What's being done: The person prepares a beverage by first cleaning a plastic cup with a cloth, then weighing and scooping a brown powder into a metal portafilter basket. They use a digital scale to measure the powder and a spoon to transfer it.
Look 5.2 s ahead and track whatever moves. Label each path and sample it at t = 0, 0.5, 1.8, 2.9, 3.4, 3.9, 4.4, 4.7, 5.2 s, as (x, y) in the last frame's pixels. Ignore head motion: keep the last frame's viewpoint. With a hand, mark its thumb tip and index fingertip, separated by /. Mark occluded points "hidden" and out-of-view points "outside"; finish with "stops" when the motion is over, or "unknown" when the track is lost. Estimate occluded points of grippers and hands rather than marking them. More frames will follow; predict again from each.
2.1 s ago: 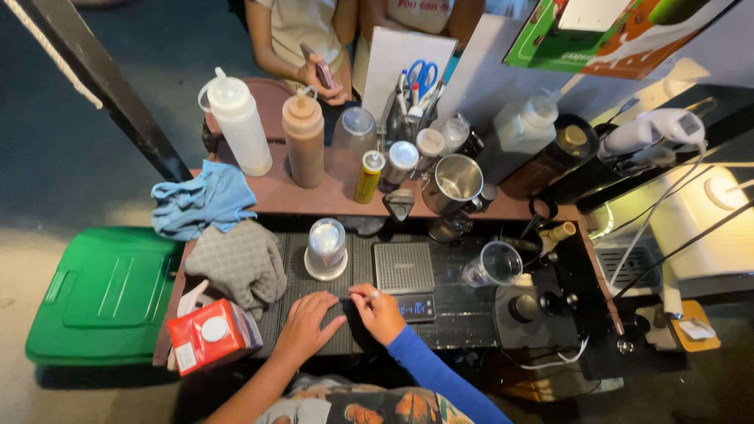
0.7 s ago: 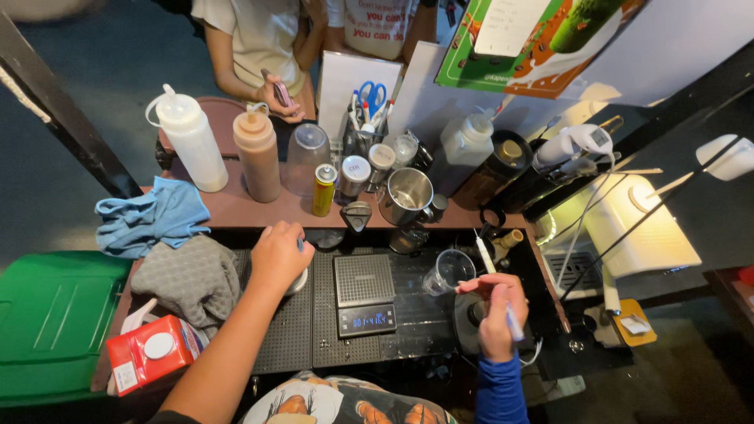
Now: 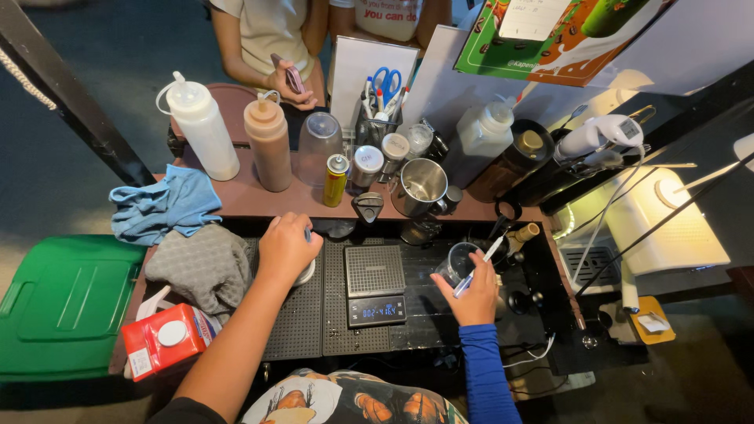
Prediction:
clear plastic cup with round white sticker: (457, 266) (460, 264) (383, 259) (379, 258) (379, 257) (379, 259) (377, 258) (369, 268) (369, 268)
white marker pen with blue cap: (478, 267) (486, 257) (398, 241) (390, 243) (390, 242) (390, 248) (380, 255) (387, 254) (415, 263)
left hand: (311, 233)/(306, 226) (312, 233)/(306, 228) (311, 234)/(305, 229) (315, 233)/(308, 228) (316, 232)/(308, 228) (316, 230)/(309, 226) (319, 230)/(310, 225) (320, 226)/(310, 219) (343, 246)/(321, 218)
right hand: (436, 276)/(473, 254) (441, 265)/(480, 247) (369, 268)/(384, 242) (369, 269)/(377, 246) (368, 269)/(377, 245) (369, 271)/(377, 251) (370, 276)/(369, 254) (370, 281)/(374, 256) (389, 276)/(399, 256)

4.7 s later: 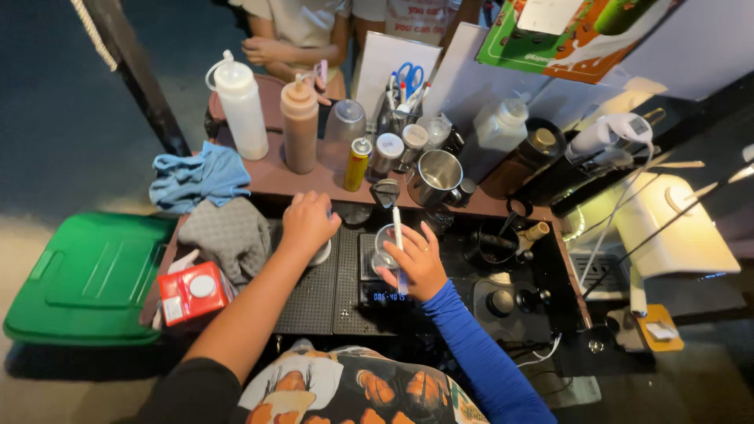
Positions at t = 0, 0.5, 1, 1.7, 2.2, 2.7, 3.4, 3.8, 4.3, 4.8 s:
white marker pen with blue cap: (399, 245) (426, 251) (404, 239) (415, 258) (430, 263) (434, 267) (228, 283) (94, 293) outside outside
left hand: (336, 218)/(327, 211) (359, 233)/(340, 205) (353, 272)/(344, 258) (285, 180)/(279, 154) (210, 109)/(191, 76) (209, 100)/(185, 61) (85, 270)/(42, 221) outside unknown
right hand: (381, 270)/(387, 245) (400, 264)/(411, 243) (357, 285)/(393, 223) (366, 291)/(414, 239) (378, 290)/(434, 244) (383, 294)/(438, 248) (215, 290)/(231, 242) (114, 327)/(93, 319) outside outside

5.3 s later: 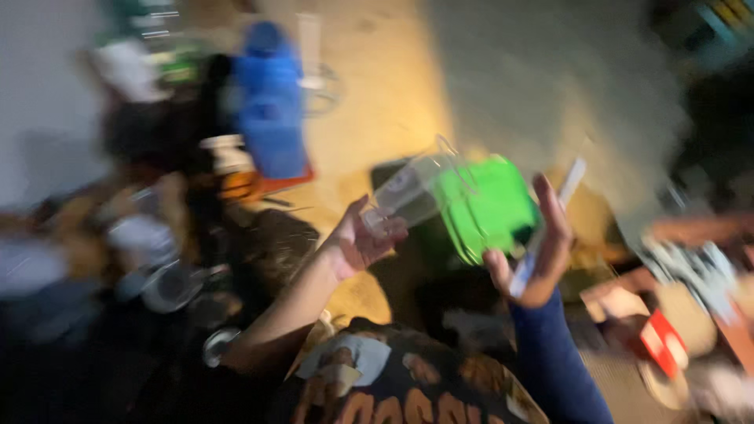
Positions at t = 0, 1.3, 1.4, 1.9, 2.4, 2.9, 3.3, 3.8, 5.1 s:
taller clear plastic cup with white sticker: (415, 191) outside outside outside outside outside stops
white marker pen with blue cap: (549, 226) outside outside outside outside outside outside outside outside
left hand: (363, 195)/(389, 208) (669, 392)/outside (668, 398)/outside (675, 404)/outside (678, 403)/outside (678, 404)/outside (678, 403)/outside (677, 403)/outside (673, 395)/outside
right hand: (496, 245)/(554, 195) outside outside outside outside outside outside outside outside

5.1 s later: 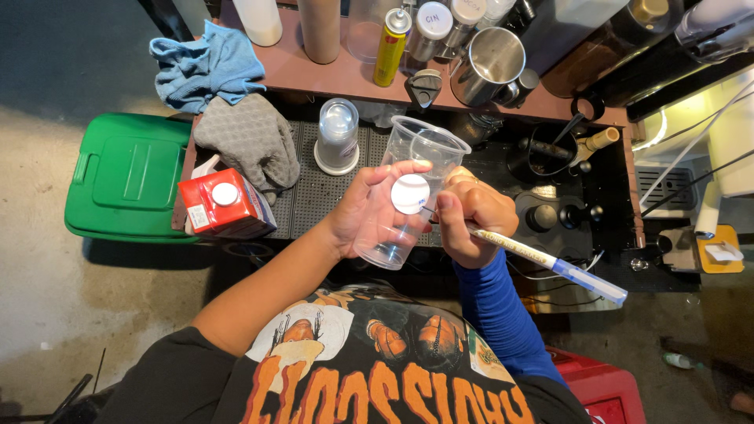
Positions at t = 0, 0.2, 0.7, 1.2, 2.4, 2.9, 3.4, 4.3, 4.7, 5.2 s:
clear plastic cup with round white sticker: (429, 148) (429, 148) (429, 148) (429, 148) (429, 148) (429, 148) (387, 185) (411, 206) (453, 188) (423, 175)
taller clear plastic cup with white sticker: (409, 194) (409, 194) (411, 194) (410, 193) (362, 116) (332, 126) stops
white marker pen with blue cap: (533, 256) (534, 254) (538, 250) (532, 258) (443, 147) (432, 104) (447, 185) (523, 212) (504, 213) (522, 233)
left hand: (383, 166)/(427, 170) (383, 166)/(427, 170) (385, 166)/(429, 169) (382, 164)/(426, 170) (334, 168)/(387, 173) (316, 215)/(348, 216) (336, 197)/(354, 191) (392, 235)/(391, 188) (426, 218)/(428, 171) (400, 196)/(390, 168)
right hand: (444, 193)/(456, 220) (447, 192)/(459, 221) (452, 189)/(461, 217) (449, 189)/(464, 218) (385, 147)/(416, 82) (386, 128)/(403, 55) (408, 209)/(422, 133) (493, 184)/(487, 162) (466, 212)/(508, 163) (499, 210)/(496, 192)

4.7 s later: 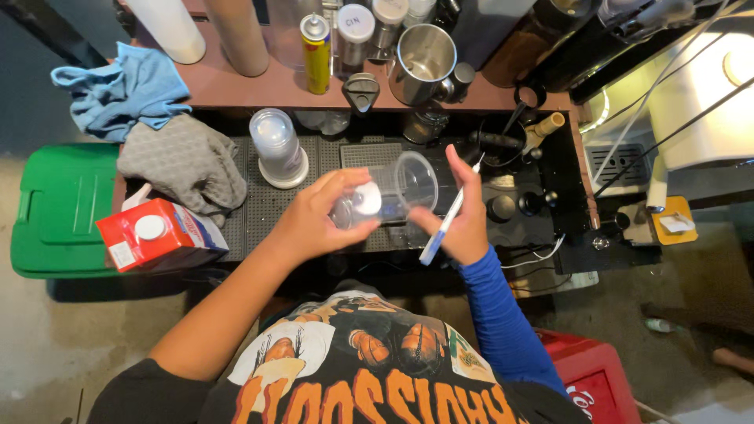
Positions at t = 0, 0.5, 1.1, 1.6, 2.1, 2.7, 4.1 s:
clear plastic cup with round white sticker: (386, 196) (361, 183) (340, 217) (360, 193) (388, 209) (473, 251) (460, 242)
white marker pen with blue cap: (451, 212) (477, 228) (422, 218) (436, 226) (434, 219) (474, 255) (502, 251)
blue cleaning cloth: (121, 91) (121, 91) (121, 91) (112, 86) (271, 220) (463, 250) (418, 249)
left hand: (371, 227)/(365, 179) (346, 206)/(334, 178) (241, 168)/(223, 153) (96, 81)/(67, 72) (281, 211)/(273, 181) (436, 274)/(449, 221) (433, 274)/(454, 211)
right hand: (415, 215)/(449, 162) (453, 208)/(449, 190) (385, 243)/(391, 173) (387, 232)/(418, 163) (392, 219)/(414, 166) (443, 257)/(477, 222) (457, 252)/(484, 214)

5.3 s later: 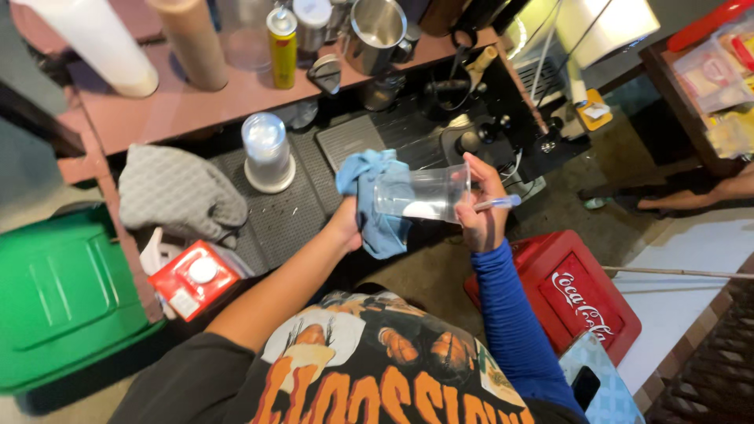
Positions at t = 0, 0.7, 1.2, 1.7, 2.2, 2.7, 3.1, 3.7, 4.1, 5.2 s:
clear plastic cup with round white sticker: (424, 196) (443, 202) (471, 210) (503, 208) (489, 183) (427, 130) (421, 142) (402, 167) (390, 173) (396, 192)
white marker pen with blue cap: (495, 204) (508, 204) (529, 247) (567, 228) (544, 195) (443, 122) (459, 152) (443, 176) (426, 189) (409, 170)
blue cleaning cloth: (375, 200) (390, 189) (430, 198) (448, 213) (440, 191) (415, 142) (382, 138) (356, 187) (350, 191) (367, 210)
left hand: (373, 185)/(388, 184) (423, 231)/(399, 164) (447, 231)/(440, 173) (464, 220)/(461, 187) (459, 179)/(440, 173) (438, 156)/(410, 123) (404, 132)/(396, 116) (375, 179)/(377, 165) (367, 181)/(370, 160) (382, 201)/(378, 181)
right hand: (465, 202)/(469, 155) (482, 204)/(478, 164) (490, 253)/(521, 186) (538, 244)/(541, 174) (512, 212)/(503, 139) (424, 142)/(413, 111) (422, 166)/(431, 105) (422, 190)/(405, 125) (410, 206)/(384, 140) (410, 219)/(389, 184)

